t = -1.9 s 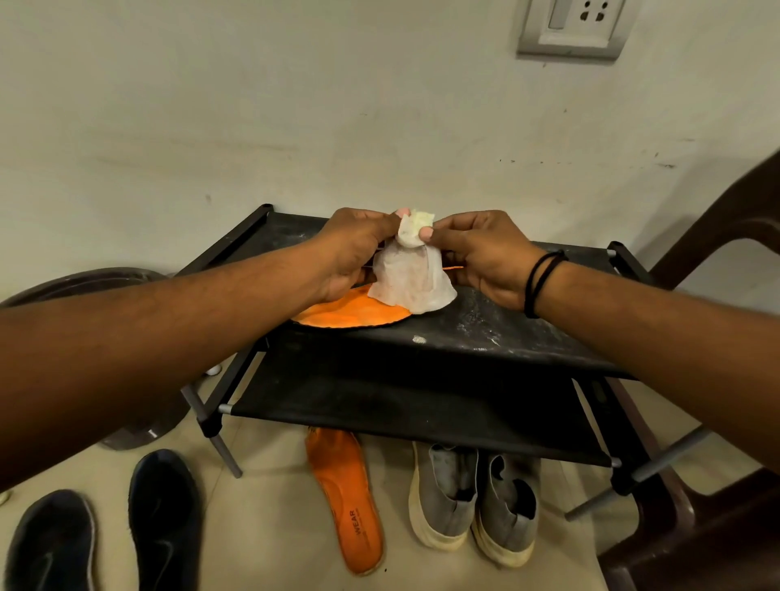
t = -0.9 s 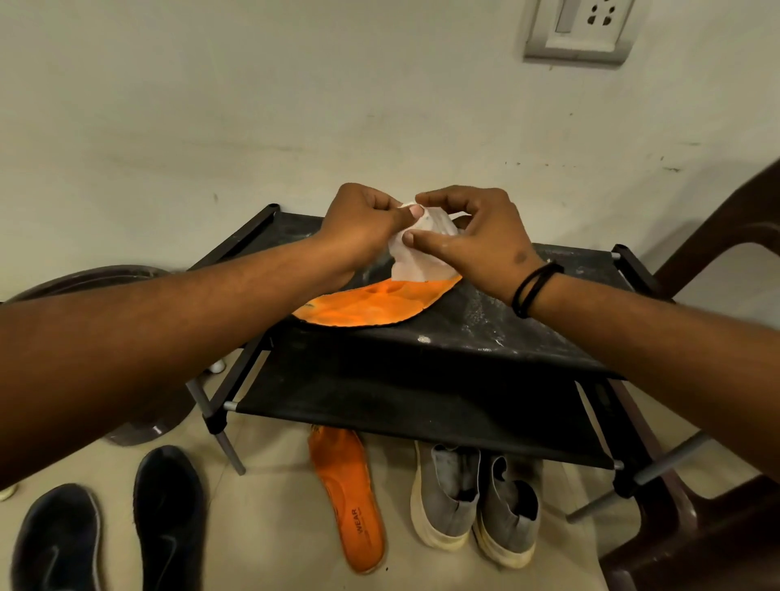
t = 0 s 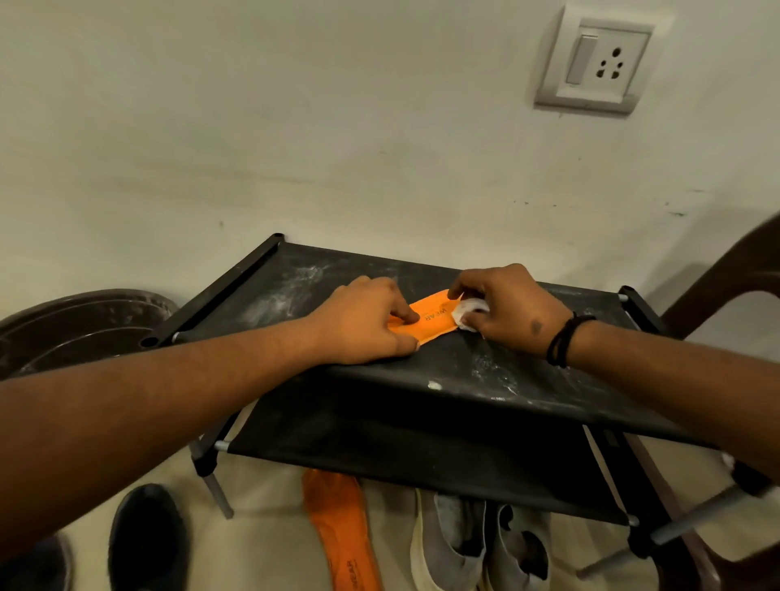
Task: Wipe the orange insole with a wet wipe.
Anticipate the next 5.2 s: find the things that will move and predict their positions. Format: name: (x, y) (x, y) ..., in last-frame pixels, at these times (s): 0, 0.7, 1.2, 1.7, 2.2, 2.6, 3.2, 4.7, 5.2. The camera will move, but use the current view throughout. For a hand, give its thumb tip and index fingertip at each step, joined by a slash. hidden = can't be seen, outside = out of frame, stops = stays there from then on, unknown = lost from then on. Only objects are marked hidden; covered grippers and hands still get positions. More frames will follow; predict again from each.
white wet wipe: (467, 313) (467, 301) (465, 297) (465, 296) (457, 303) (454, 301) hidden hidden hidden
orange insole: (418, 322) (430, 319) (434, 319) (434, 320) (434, 321) (434, 320) (426, 322) stops
right hand: (465, 311)/(449, 298) (465, 303)/(454, 300) (472, 291)/(460, 289) (467, 295)/(453, 296) (466, 300)/(451, 302) (463, 298)/(451, 298) (443, 309)/(443, 314) (454, 287)/(441, 289) (458, 282)/(448, 284)

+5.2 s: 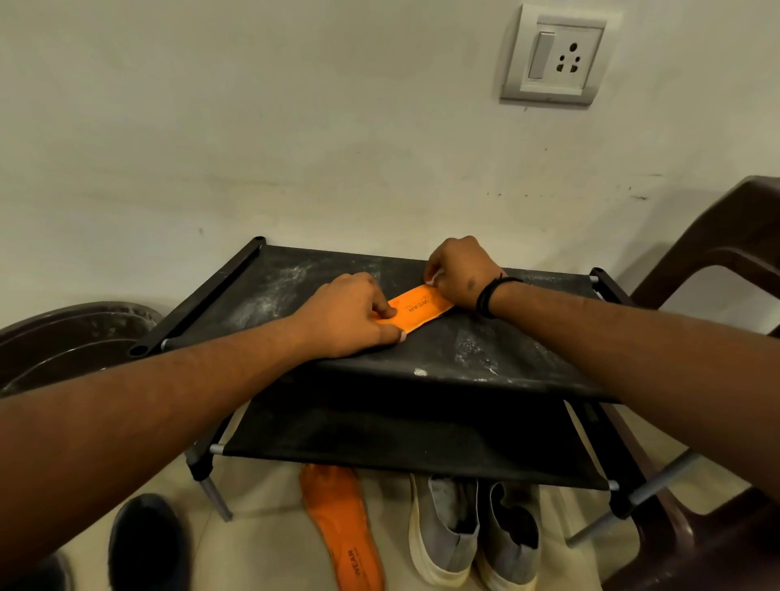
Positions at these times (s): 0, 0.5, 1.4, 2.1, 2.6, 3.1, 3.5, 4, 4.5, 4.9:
white wet wipe: hidden (437, 282) (444, 296) (422, 278) (412, 294) (445, 289) (440, 298) (431, 311) (418, 304) hidden
left hand: (404, 332)/(394, 313) (404, 332)/(395, 312) (405, 331)/(397, 312) (403, 332)/(397, 313) (408, 334)/(396, 317) (403, 331)/(396, 313) (402, 332)/(396, 314) (401, 335)/(394, 317) (405, 337)/(389, 328) (402, 336)/(393, 318)
right hand: (438, 274)/(429, 277) (441, 274)/(430, 278) (455, 291)/(442, 294) (427, 285)/(418, 280) (420, 286)/(407, 291) (453, 282)/(440, 284) (448, 306)/(435, 310) (439, 309)/(427, 311) (422, 311)/(414, 311) (436, 285)/(424, 286)

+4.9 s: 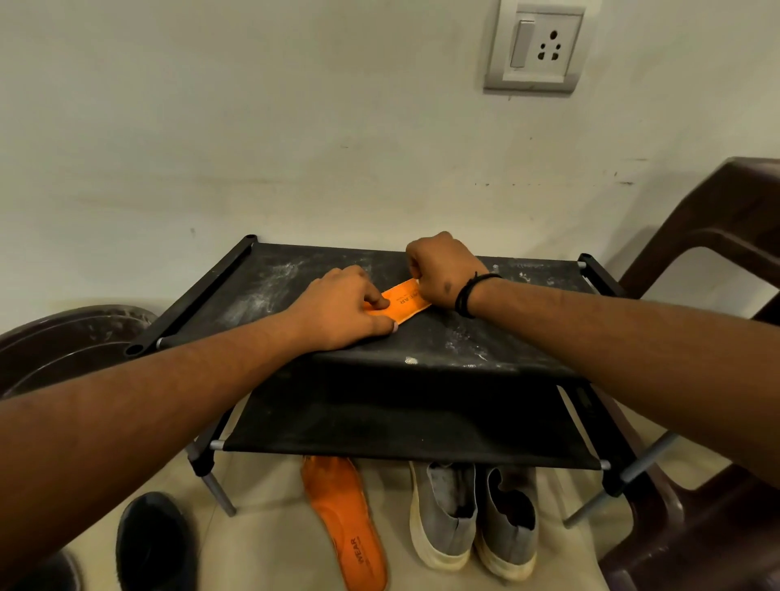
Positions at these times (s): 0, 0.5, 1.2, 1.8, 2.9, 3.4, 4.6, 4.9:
white wet wipe: hidden hidden hidden (438, 288) (421, 287) (386, 288) (422, 297) (426, 295)
orange insole: (399, 302) (397, 304) (396, 305) (397, 305) (394, 307) (389, 316) (391, 306) (392, 306)
left hand: (394, 328)/(385, 311) (397, 323)/(388, 304) (399, 326)/(383, 308) (399, 324)/(385, 313) (401, 325)/(383, 316) (398, 329)/(372, 318) stops
right hand: (427, 276)/(415, 277) (432, 271)/(418, 276) (434, 278)/(422, 284) (445, 283)/(432, 287) (427, 283)/(416, 285) (388, 292)/(380, 286) (429, 297)/(419, 290) (427, 294)/(417, 289)

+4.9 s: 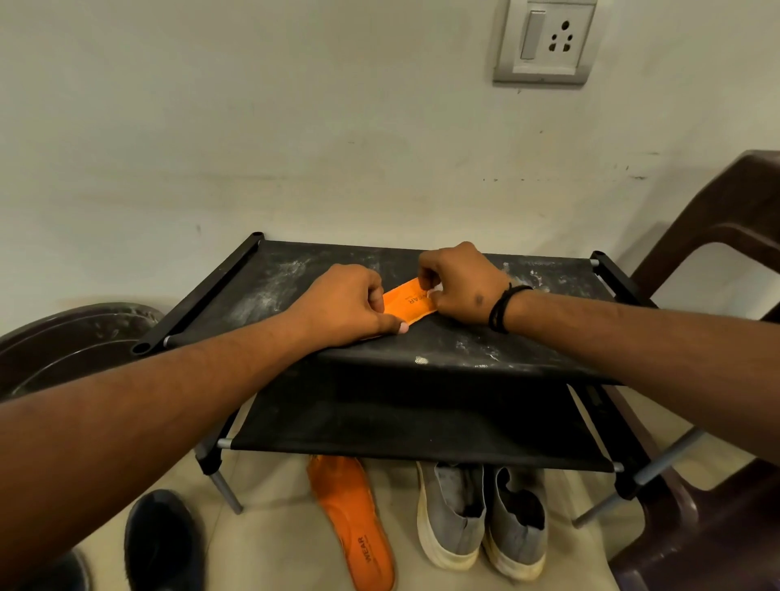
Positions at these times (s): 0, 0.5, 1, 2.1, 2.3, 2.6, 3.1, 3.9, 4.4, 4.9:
white wet wipe: (434, 292) (443, 284) (439, 271) (441, 272) (422, 300) (443, 284) (445, 288) (406, 291) (407, 285) (422, 282)
right hand: (435, 291)/(425, 286) (445, 285)/(436, 279) (444, 271)/(435, 269) (441, 275)/(432, 276) (428, 298)/(419, 302) (450, 279)/(441, 279) (450, 283)/(439, 285) (410, 293)/(400, 297) (406, 289)/(398, 292) (422, 290)/(411, 293)

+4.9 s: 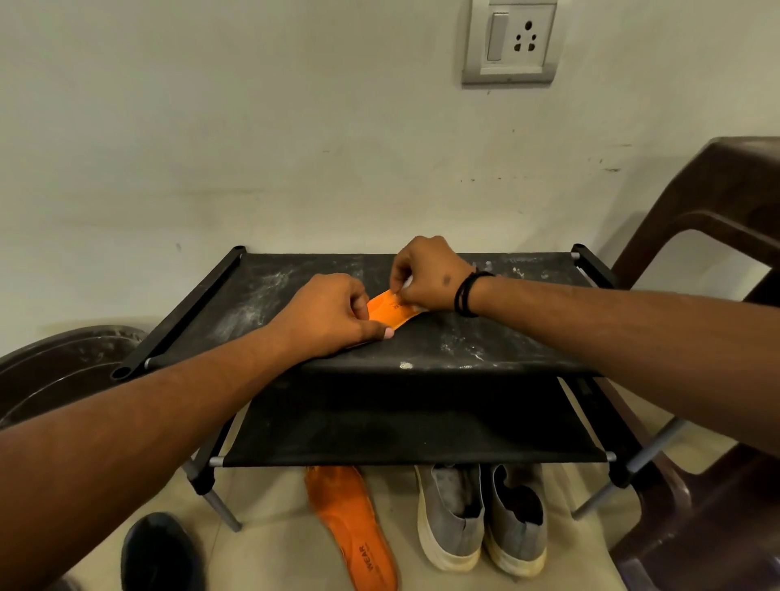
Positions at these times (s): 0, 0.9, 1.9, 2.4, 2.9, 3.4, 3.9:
white wet wipe: (405, 286) (407, 289) (414, 267) (452, 281) (424, 245) (395, 200) (401, 257)
orange insole: (385, 311) (383, 310) (387, 308) (404, 306) (349, 297) (389, 223) (394, 300)
left hand: (391, 332)/(363, 326) (390, 331)/(366, 336) (390, 333)/(363, 335) (425, 304)/(416, 272) (403, 224)/(396, 224) (333, 157)/(328, 161) (336, 277)/(322, 286)
right hand: (406, 294)/(394, 298) (410, 291)/(401, 296) (416, 265)/(405, 254) (435, 273)/(438, 263) (407, 237)/(414, 234) (379, 198)/(383, 192) (392, 261)/(385, 256)

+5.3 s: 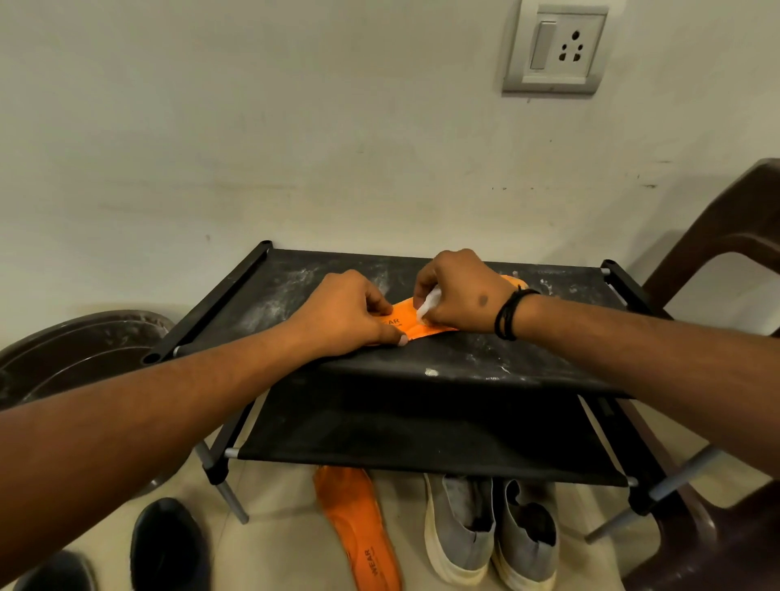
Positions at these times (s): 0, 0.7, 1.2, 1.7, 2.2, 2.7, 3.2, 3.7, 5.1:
white wet wipe: (428, 303) (415, 320) (430, 316) (449, 312) (414, 316) (419, 314) (428, 272) (422, 314) (406, 309)
orange insole: (423, 323) (430, 322) (421, 326) (432, 318) (423, 326) (420, 325) (440, 311) (418, 324) (422, 323)
left hand: (406, 338)/(395, 314) (404, 344)/(385, 332) (402, 340)/(394, 314) (403, 340)/(394, 310) (404, 341)/(390, 325) (402, 342)/(387, 326) (403, 335)/(386, 309) (403, 336)/(384, 322) (404, 333)/(375, 340)
right hand: (425, 308)/(417, 305) (412, 337)/(403, 328) (434, 324)/(422, 317) (450, 317)/(440, 306) (412, 320)/(399, 318) (414, 323)/(409, 323) (430, 282)/(419, 278) (422, 305)/(415, 309) (407, 302)/(399, 309)

